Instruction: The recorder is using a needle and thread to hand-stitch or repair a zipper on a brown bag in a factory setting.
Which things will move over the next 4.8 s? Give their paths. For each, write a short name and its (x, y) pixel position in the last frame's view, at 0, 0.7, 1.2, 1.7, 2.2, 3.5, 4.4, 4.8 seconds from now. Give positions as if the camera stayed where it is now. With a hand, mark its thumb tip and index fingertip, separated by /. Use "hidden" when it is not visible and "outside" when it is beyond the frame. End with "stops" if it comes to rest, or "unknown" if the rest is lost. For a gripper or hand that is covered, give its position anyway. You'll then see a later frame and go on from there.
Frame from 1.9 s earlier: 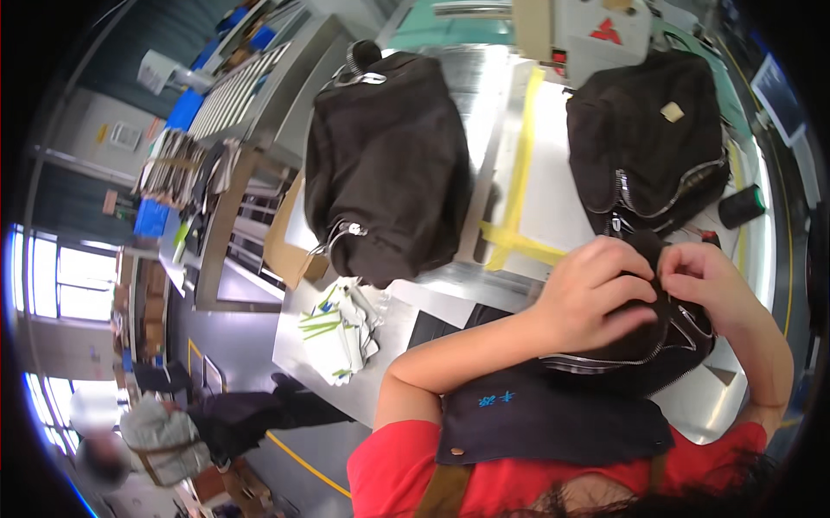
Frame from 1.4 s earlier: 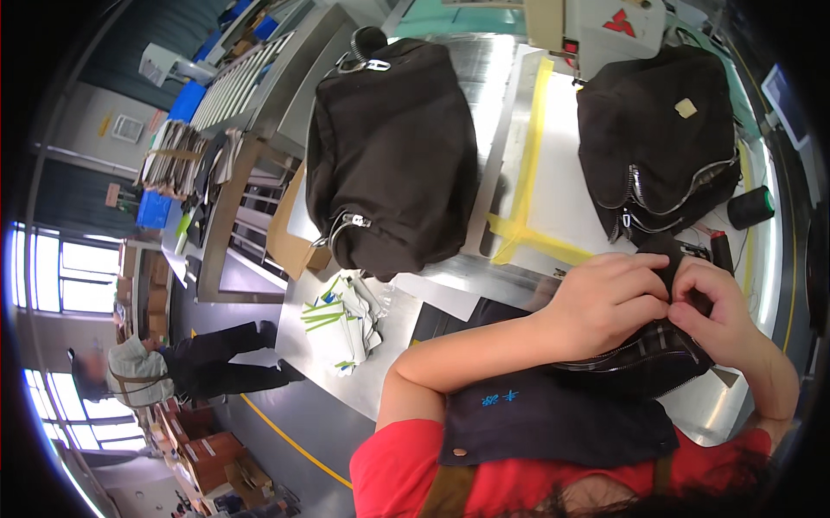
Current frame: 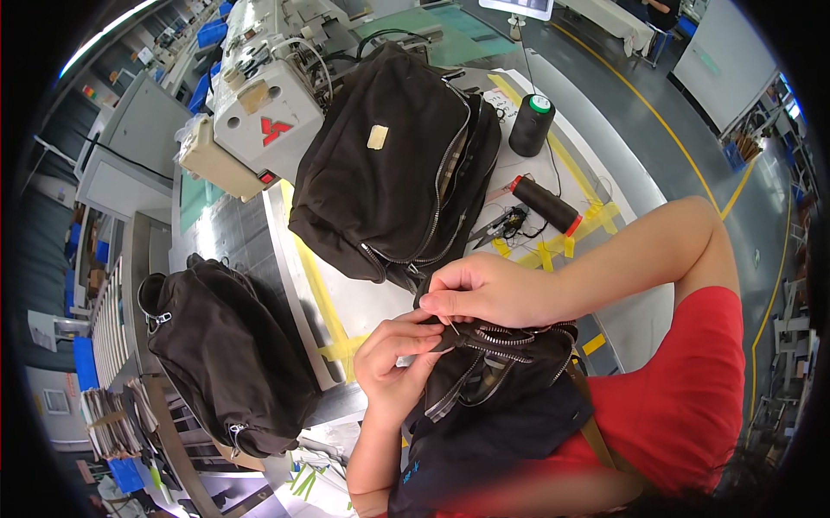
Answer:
dark brown zippered bag: (490, 352) (495, 351) (496, 354) (502, 341) (496, 343) (443, 383) (440, 372) (424, 386)
threaded sewing needle: (453, 326) (455, 316) (433, 272) (410, 226) (366, 233) hidden hidden hidden
left hand: (449, 342)/(433, 340) (448, 341)/(437, 335) (443, 340)/(431, 336) (445, 349)/(433, 345) (434, 363)/(423, 360) (430, 423)/(414, 395) (435, 400)/(411, 367) (430, 412)/(397, 374)
right hand: (425, 303)/(444, 321) (429, 299)/(442, 313) (441, 326)/(452, 324) (413, 234)/(415, 256) (380, 242)/(381, 236) (454, 325)/(435, 322) (427, 356)/(416, 350) (431, 366)/(417, 366)

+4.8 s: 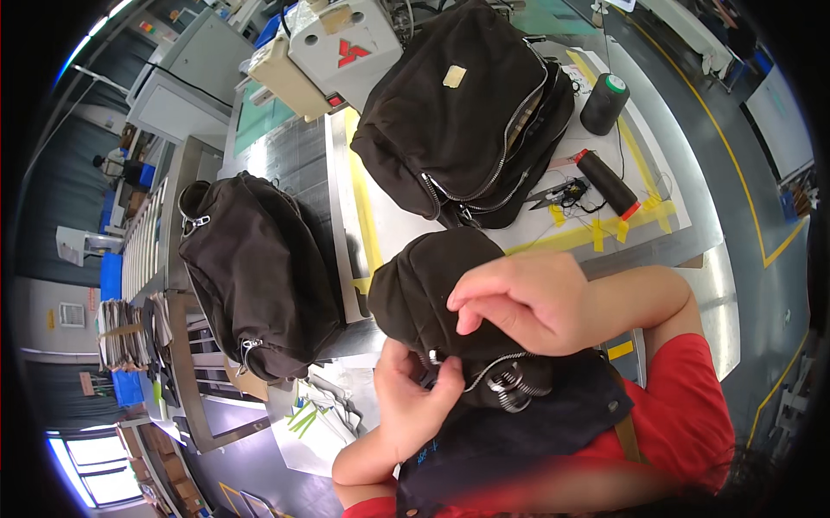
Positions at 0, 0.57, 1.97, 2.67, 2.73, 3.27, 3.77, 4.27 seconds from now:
dark brown zippered bag: (456, 330) (463, 390) (469, 341) (467, 346) (467, 347) (468, 348) (469, 350) (468, 355)
threaded sewing needle: hidden (456, 379) (446, 300) (461, 312) (463, 313) (470, 311) (471, 314) (475, 324)
left hand: (456, 360)/(432, 312) (402, 396)/(425, 353) (419, 303)/(436, 297) (432, 324)/(441, 309) (436, 332)/(443, 307) (438, 342)/(448, 304) (442, 348)/(445, 306) (453, 358)/(452, 318)
right hand: (474, 300)/(460, 295) (499, 342)/(455, 356) (484, 288)/(459, 278) (526, 305)/(482, 288) (526, 308)/(483, 289) (524, 313)/(500, 292) (522, 320)/(505, 300) (526, 329)/(507, 312)

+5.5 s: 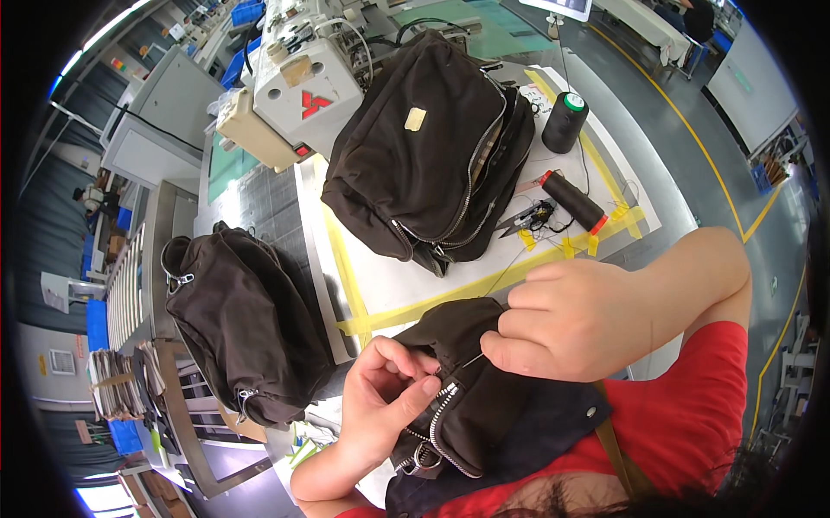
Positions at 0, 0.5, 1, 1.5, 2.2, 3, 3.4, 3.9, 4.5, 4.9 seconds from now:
dark brown zippered bag: (467, 386) (466, 385) (465, 384) (467, 387) (469, 389) (459, 379) (460, 373) (462, 374) (461, 370) (461, 367)
threaded sewing needle: (472, 360) (470, 359) (471, 356) (476, 360) (476, 364) (480, 405) (480, 404) (463, 355) (474, 334) (467, 337)
right hand: (520, 353)/(498, 340) (514, 351)/(495, 339) (518, 354)/(499, 339) (520, 357)/(499, 346) (516, 358)/(496, 350) (497, 382)/(493, 376) (499, 381)/(494, 373) (478, 346)/(475, 340) (490, 322)/(483, 312) (509, 331)/(485, 321)

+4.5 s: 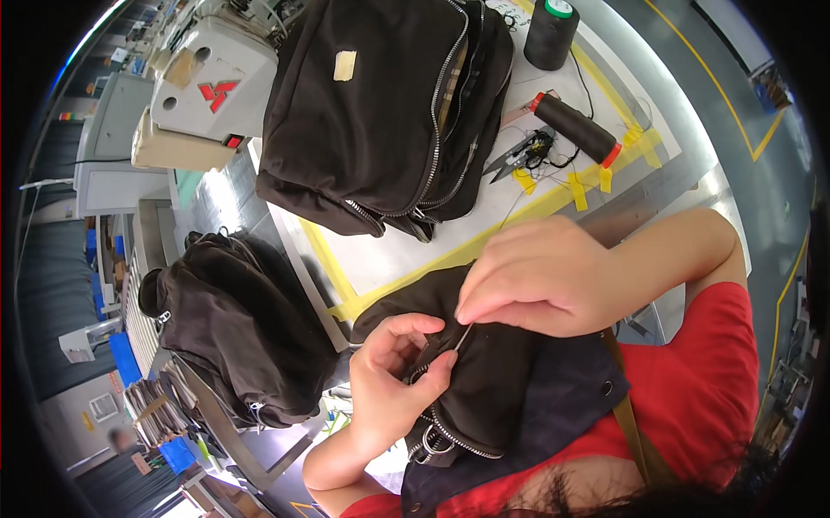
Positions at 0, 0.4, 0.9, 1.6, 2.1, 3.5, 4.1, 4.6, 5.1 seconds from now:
threaded sewing needle: (463, 337) (459, 332) (464, 333) (464, 335) (468, 335) hidden (481, 337) stops
left hand: (452, 356)/(436, 320) (458, 351)/(444, 310) (462, 351)/(450, 306) (469, 358)/(456, 314) (474, 356)/(457, 310) (482, 360)/(467, 306) (449, 364)/(436, 345) (456, 363)/(437, 345) (460, 357)/(433, 343)
right hand: (483, 318)/(471, 308) (510, 315)/(477, 313) (510, 330)/(491, 320) (513, 337)/(491, 322) (510, 339)/(505, 326) (524, 339)/(526, 324) (530, 328)/(495, 320) (534, 332)/(504, 322) (530, 333)/(506, 323)

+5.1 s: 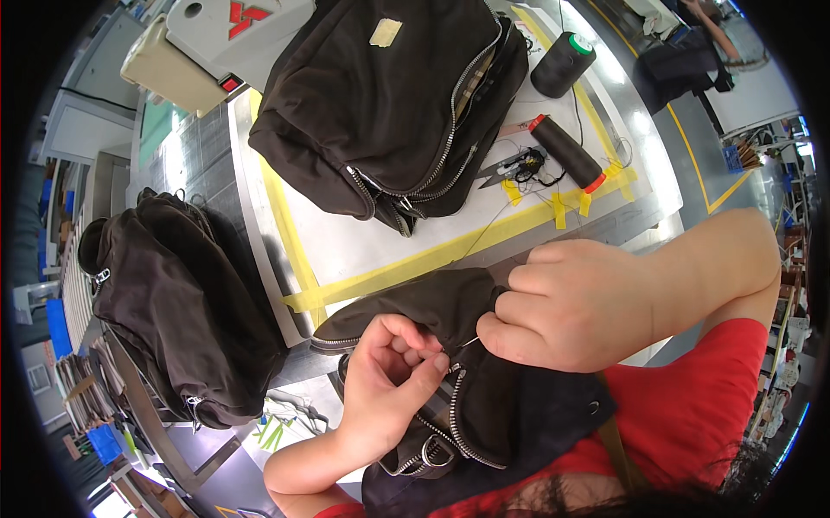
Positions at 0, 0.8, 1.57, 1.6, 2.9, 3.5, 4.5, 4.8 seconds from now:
threaded sewing needle: (469, 342) (471, 342) (482, 344) (482, 344) (476, 348) (479, 345) (505, 314) (492, 297)
left hand: (446, 357)/(417, 341) (448, 362)/(420, 343) (456, 369)/(429, 352) (456, 369)/(429, 353) (447, 367)/(426, 353) stops
right hand: (522, 335)/(501, 322) (518, 327)/(482, 324) (526, 329)/(501, 322) (526, 329)/(500, 323) (527, 332)/(508, 320) (532, 327)/(508, 317) (538, 281)/(525, 281) (528, 285)/(503, 276)

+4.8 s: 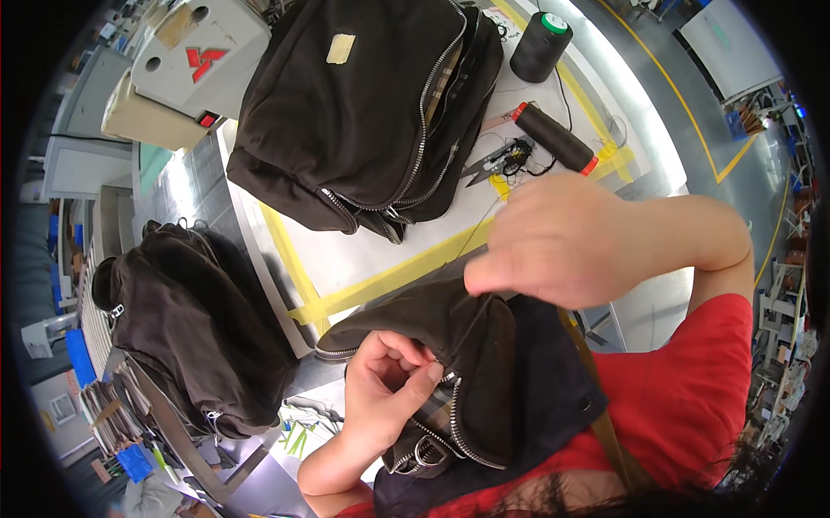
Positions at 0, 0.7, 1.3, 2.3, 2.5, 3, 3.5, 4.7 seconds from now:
threaded sewing needle: (472, 303) (462, 346) (462, 344) (462, 327) (467, 326) (546, 357) (332, 270) (465, 350)
left hand: (436, 370)/(416, 356) (434, 367)/(411, 353) (437, 368)/(414, 354) (431, 358)/(415, 341) (431, 353)/(415, 335) (429, 354)/(415, 339) (430, 361)/(423, 348) (443, 368)/(420, 356)
right hand: (511, 288)/(481, 282) (512, 338)/(486, 327) (511, 337)/(489, 323) (517, 319)/(491, 309) (513, 313)/(497, 309) (554, 319)/(540, 322) (379, 252)/(359, 247) (521, 335)/(484, 334)

